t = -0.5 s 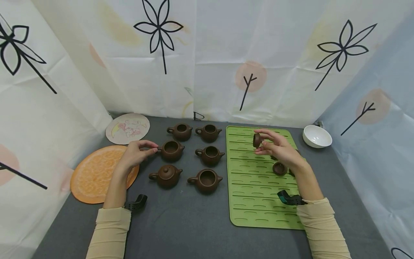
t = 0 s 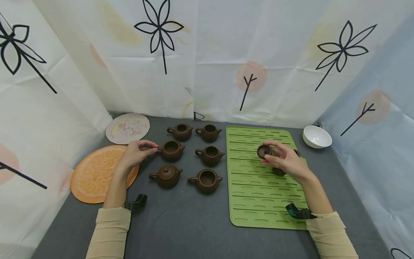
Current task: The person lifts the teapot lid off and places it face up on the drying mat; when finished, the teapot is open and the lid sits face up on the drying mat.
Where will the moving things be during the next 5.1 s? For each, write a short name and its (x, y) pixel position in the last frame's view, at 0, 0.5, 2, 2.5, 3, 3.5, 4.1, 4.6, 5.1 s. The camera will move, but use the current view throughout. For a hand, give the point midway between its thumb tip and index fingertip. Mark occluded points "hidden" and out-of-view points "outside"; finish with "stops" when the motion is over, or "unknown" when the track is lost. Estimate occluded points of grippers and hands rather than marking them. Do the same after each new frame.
brown clay teapot lid: (264, 152) (264, 164) stops
left hand: (156, 149) (156, 148) (150, 156) (150, 167) (151, 175) stops
right hand: (264, 149) (265, 164) (260, 157) (235, 152) (199, 157) (166, 168) (161, 171) stops

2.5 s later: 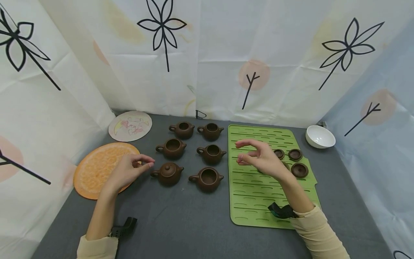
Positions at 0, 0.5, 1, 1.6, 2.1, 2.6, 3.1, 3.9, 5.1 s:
brown clay teapot lid: (168, 169) (168, 169) (168, 169) (168, 170) (168, 170) (168, 170) (173, 161) (220, 147) (265, 145)
left hand: (152, 165) (152, 173) stops
right hand: (237, 151) (200, 155) (167, 166) (163, 169) (163, 169) (163, 169) (173, 160) (219, 144) (263, 143)

